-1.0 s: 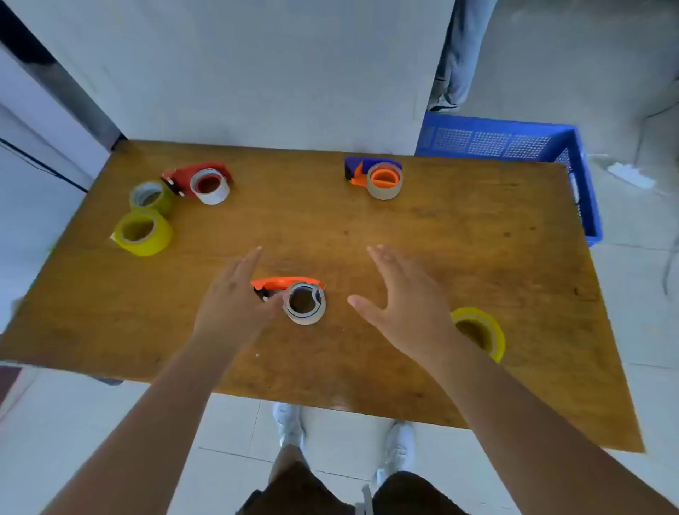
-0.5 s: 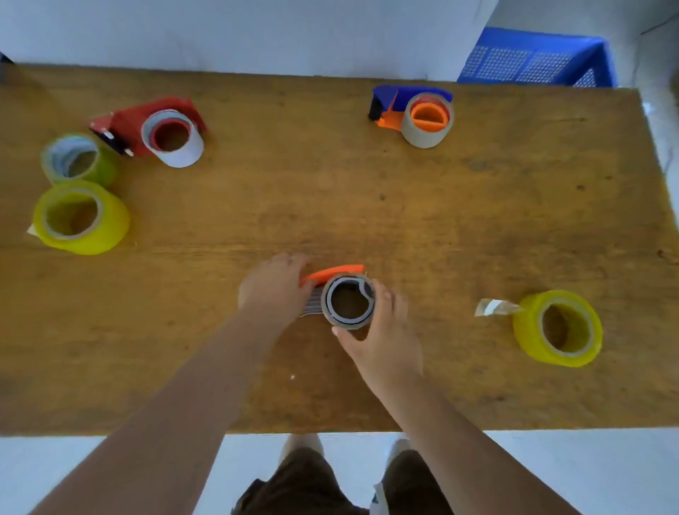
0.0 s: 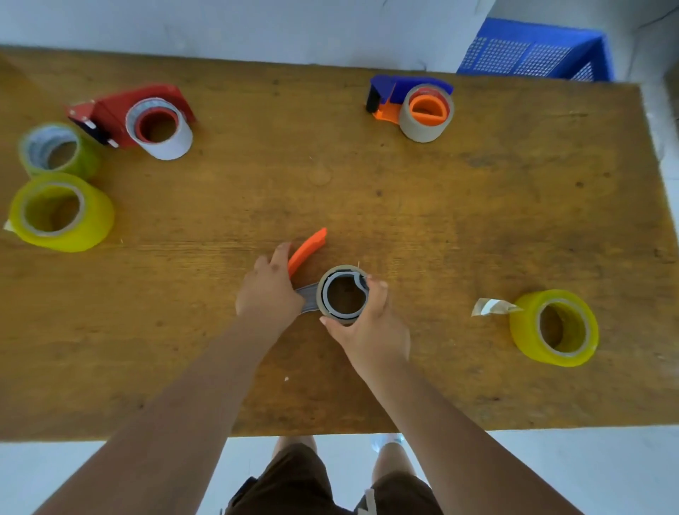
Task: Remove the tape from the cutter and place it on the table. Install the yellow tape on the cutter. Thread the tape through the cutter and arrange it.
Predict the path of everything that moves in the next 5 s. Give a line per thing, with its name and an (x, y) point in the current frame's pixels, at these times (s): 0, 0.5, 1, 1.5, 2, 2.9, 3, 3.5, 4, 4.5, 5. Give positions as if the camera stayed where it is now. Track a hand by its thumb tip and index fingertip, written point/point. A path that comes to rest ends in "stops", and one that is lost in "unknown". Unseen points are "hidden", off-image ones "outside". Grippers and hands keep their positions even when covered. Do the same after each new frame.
thin clear tape roll: (344, 294) (357, 284) (427, 264) stops
yellow tape roll: (555, 328) (555, 328) (555, 328) (542, 323) (351, 305) (344, 292) (345, 291) (350, 288) stops
left hand: (299, 297)/(288, 243) (297, 293)/(284, 242) (311, 280)/(291, 242) (291, 301)/(274, 267) (306, 305)/(288, 275) (295, 274)/(289, 264) (288, 263)/(284, 261) (297, 327)/(293, 323) (293, 308)/(298, 303) (288, 287)/(298, 283) (278, 286)/(280, 287)
right hand: (321, 320)/(368, 279) (339, 308)/(381, 260) (420, 273)/(465, 226) (517, 334)/(562, 286) (353, 354)/(336, 257) (338, 333)/(321, 259) (332, 332)/(332, 259) (327, 327)/(346, 254) stops

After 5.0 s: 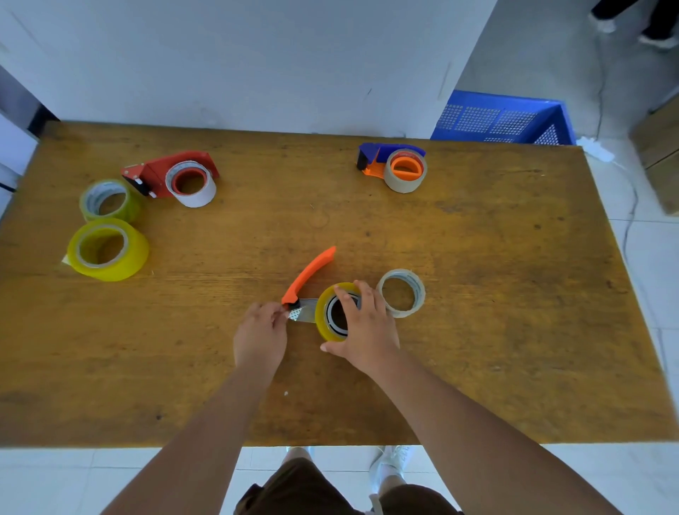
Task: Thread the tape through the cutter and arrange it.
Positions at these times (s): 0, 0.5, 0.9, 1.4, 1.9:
left hand: (281, 310)/(283, 311) (287, 312)/(289, 311) (283, 323)/(281, 327) (280, 328)/(276, 320) (306, 314)/(323, 281)
right hand: (321, 343)/(340, 283) (308, 311)/(310, 310) (302, 324)/(311, 304) (332, 344)/(340, 285) (349, 344)/(364, 286)

